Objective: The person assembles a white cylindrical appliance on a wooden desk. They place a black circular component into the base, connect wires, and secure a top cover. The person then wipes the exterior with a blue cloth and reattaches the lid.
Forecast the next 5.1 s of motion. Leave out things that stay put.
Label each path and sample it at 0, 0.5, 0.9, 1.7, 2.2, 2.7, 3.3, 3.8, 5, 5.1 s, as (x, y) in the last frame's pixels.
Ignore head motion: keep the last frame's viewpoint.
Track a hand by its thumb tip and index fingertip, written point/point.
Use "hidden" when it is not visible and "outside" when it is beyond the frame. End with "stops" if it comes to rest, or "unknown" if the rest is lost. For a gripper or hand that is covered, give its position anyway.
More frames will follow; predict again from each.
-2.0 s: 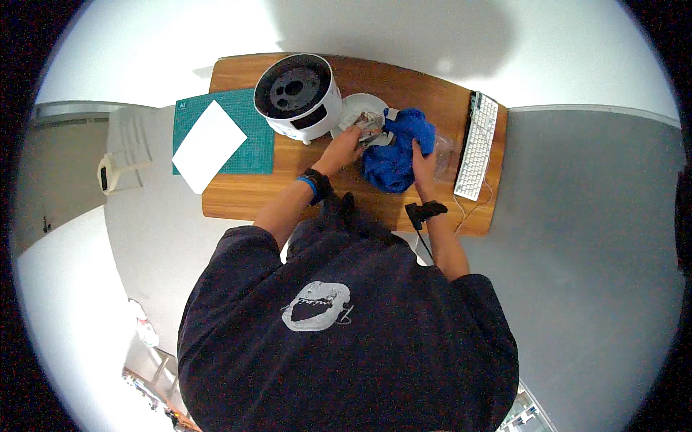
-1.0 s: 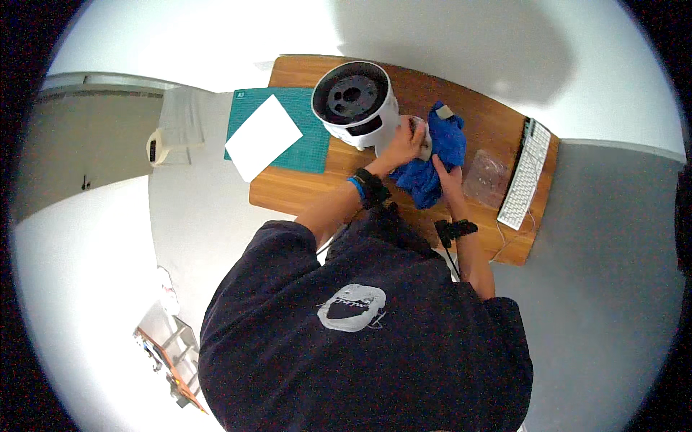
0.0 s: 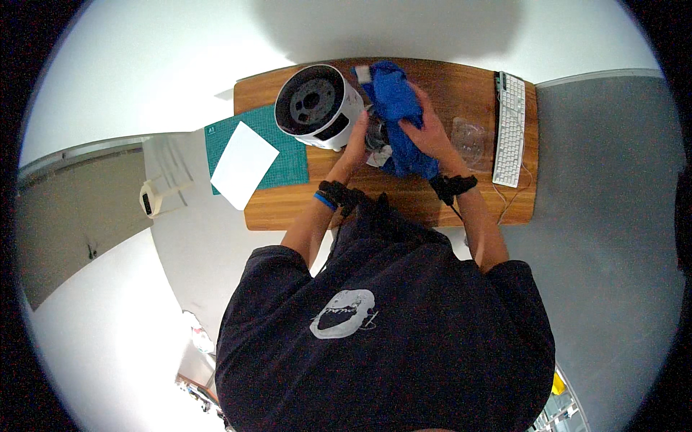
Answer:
blue cloth: (398, 113) (411, 115) (426, 112) (405, 137) (404, 151) (414, 135) (407, 120) (421, 128) (412, 135) (417, 135)
round metal heating plate with wires: (374, 130) (366, 120) (360, 120) (359, 107) (381, 103) (366, 106) (375, 116) (368, 115) (359, 128) (359, 127)
white rectangular control panel: hidden hidden hidden hidden hidden hidden hidden (386, 118) (378, 141) (378, 142)
left hand: (364, 112)/(378, 109) (343, 101)/(374, 101) (330, 104)/(362, 99) (330, 101)/(358, 87) (355, 96)/(383, 82) (342, 97)/(365, 95) (390, 130)/(372, 105) (374, 128)/(365, 100) (361, 144)/(361, 128) (361, 143)/(361, 127)
right hand: (400, 122)/(404, 92) (409, 133)/(417, 106) (444, 117)/(456, 100) (401, 134)/(401, 119) (408, 136)/(393, 136) (406, 129)/(410, 118) (397, 138)/(400, 118) (416, 121)/(426, 106) (422, 122)/(415, 114) (426, 121)/(420, 113)

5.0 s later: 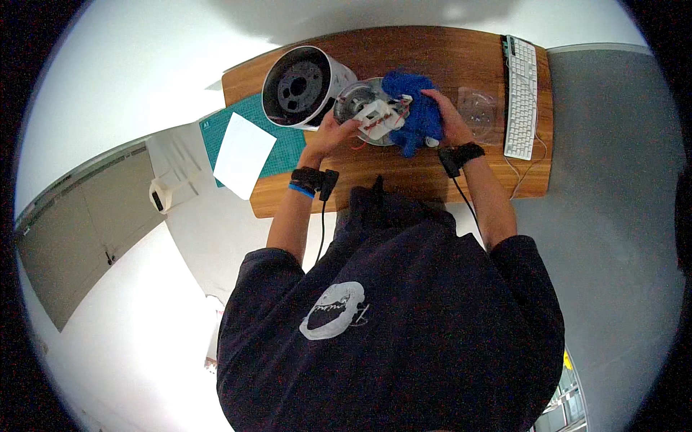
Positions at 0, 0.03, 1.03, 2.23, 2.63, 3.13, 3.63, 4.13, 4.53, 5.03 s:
blue cloth: (415, 109) (421, 109) (423, 98) (402, 97) (432, 92) (486, 82) (422, 80) stops
round metal heating plate with wires: (356, 106) (356, 105) (363, 103) (368, 104) (371, 103) stops
white rectangular control panel: (377, 119) (378, 119) (385, 115) hidden (395, 112) (395, 114) stops
left hand: (359, 123)/(359, 105) (359, 122)/(358, 104) (369, 117)/(363, 99) (373, 119)/(368, 103) (376, 113)/(368, 94) (380, 114)/(371, 91) (379, 119)/(364, 98) (373, 128)/(373, 116) (307, 91)/(305, 77) (325, 110)/(305, 96)
right hand: (425, 94)/(417, 86) (430, 94)/(423, 85) (423, 97)/(432, 85) (400, 119)/(409, 98) (435, 87)/(447, 78) (522, 74)/(527, 65) (437, 90)/(447, 76) (434, 150)/(434, 132) (437, 144)/(437, 124) (431, 136)/(433, 116)

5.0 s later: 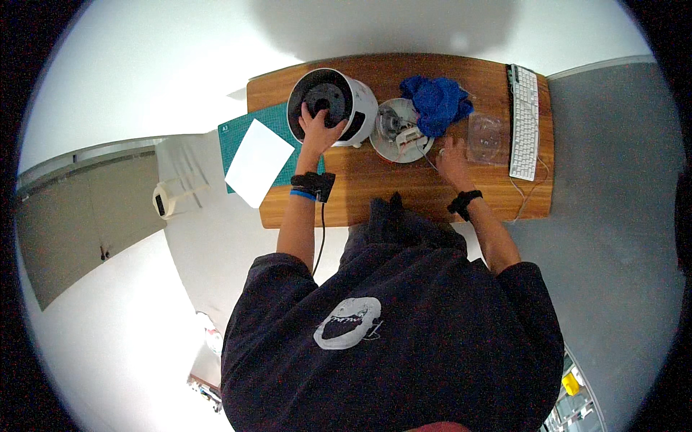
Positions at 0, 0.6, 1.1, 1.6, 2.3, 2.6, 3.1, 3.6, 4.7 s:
blue cloth: (437, 102) (437, 102) (437, 102) (437, 102) (437, 102) (437, 102) (428, 100) (420, 91) (420, 91)
round metal heating plate with wires: (391, 121) (391, 121) (390, 121) (394, 128) (391, 132) (388, 126) (376, 140) (383, 135) (427, 109)
white rectangular control panel: (411, 139) (414, 132) (450, 130) (444, 139) (441, 137) (446, 135) stops
left hand: (345, 124)/(327, 110) (338, 115)/(314, 109) (388, 141)/(394, 125) (391, 131)/(394, 122) (380, 128)/(382, 121) (378, 121)/(377, 115) (361, 132)/(363, 124) (372, 122)/(367, 117) (373, 103)/(374, 103)
right hand: (441, 158)/(444, 139) (420, 133)/(420, 121) (452, 126)/(456, 125) (448, 139)/(448, 134) (443, 143)/(449, 136) (427, 141)/(436, 121) (402, 125)/(404, 111) (417, 127)/(409, 118) (416, 123)/(421, 91)

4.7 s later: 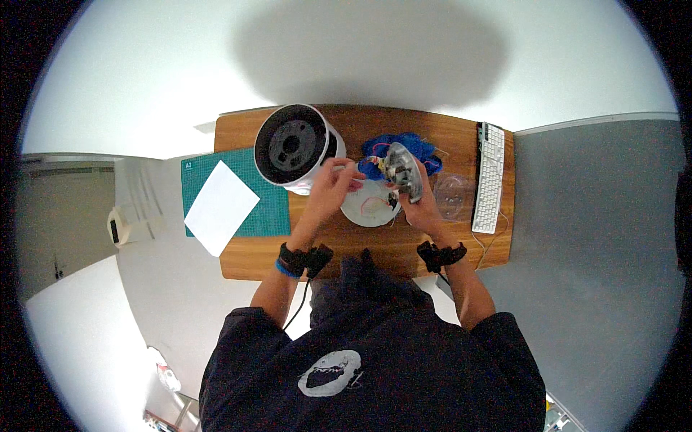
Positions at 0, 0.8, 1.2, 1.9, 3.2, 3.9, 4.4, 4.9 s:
white rice cooker with hinged lid: (299, 149) (299, 149) (299, 149) (299, 155) (300, 160) (296, 167) (306, 160) (307, 171)
round metal heating plate with wires: (403, 173) (406, 175) (406, 168) (431, 168) (409, 174) (363, 174) (387, 177) (384, 177)
left hand: (353, 167)/(353, 164) (380, 177)/(364, 150) (373, 187)/(371, 162) (310, 170)/(286, 147) (254, 173)/(273, 165) (295, 140)/(287, 155) (286, 180)/(286, 182) (210, 205)/(223, 194)
right hand: (394, 190)/(403, 158) (393, 192)/(404, 164) (403, 177)/(403, 168) (419, 176)/(434, 163) (398, 184)/(410, 170) (355, 184)/(366, 168) (377, 184)/(390, 169) (378, 180)/(382, 169)

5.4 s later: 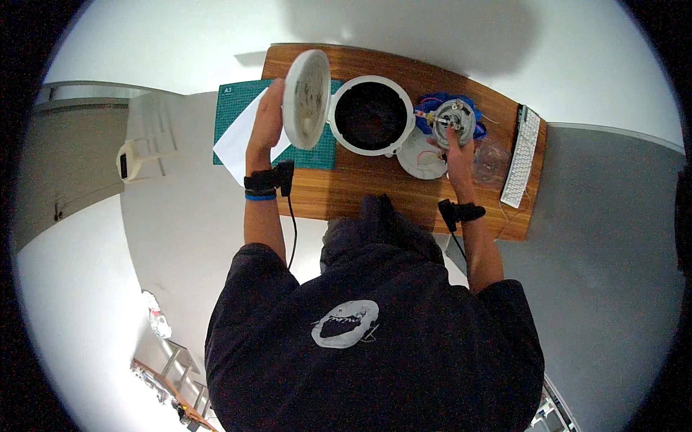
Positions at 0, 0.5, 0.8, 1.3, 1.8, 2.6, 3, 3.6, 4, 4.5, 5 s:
white rice cooker with hinged lid: (371, 116) (354, 98) stops
round metal heating plate with wires: (453, 123) (448, 130) (442, 129) (428, 117) (375, 101) (355, 95) (363, 90) (362, 96) (368, 95) stops
left hand: (280, 83)/(297, 85) (287, 53)/(298, 53) (263, 69)/(266, 59) (356, 125)/(347, 124) (354, 110)/(350, 102) (352, 140)/(354, 128) (355, 138)/(353, 128) (348, 118)/(346, 118) (353, 115)/(353, 114) (344, 108)/(346, 102) (347, 107)/(347, 108)
right hand: (451, 127)/(448, 119) (446, 134)/(446, 128) (439, 134)/(437, 126) (428, 125)/(427, 115) (382, 112)/(375, 88) (364, 101)/(359, 85) (368, 97)/(375, 86) (366, 103)/(380, 97) (372, 99)/(383, 89) (378, 101)/(381, 82) (379, 97)/(382, 78)

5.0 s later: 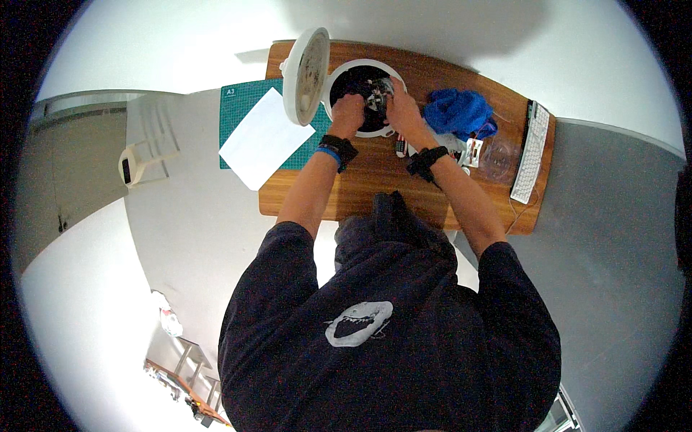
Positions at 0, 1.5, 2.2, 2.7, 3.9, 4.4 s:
white rice cooker with hinged lid: (364, 98) (364, 98) (364, 98) (369, 100) (418, 105) (425, 99)
left hand: (356, 106)/(356, 106) (357, 109)/(347, 92) (345, 122)/(350, 106) (329, 120)/(326, 111) (376, 107)/(376, 102) (382, 100)/(370, 91)
right hand: (390, 96)/(392, 77) (385, 114)/(386, 96) (357, 113)/(356, 97) (353, 103)/(352, 92) (403, 111)/(410, 91) (439, 104)/(451, 90)

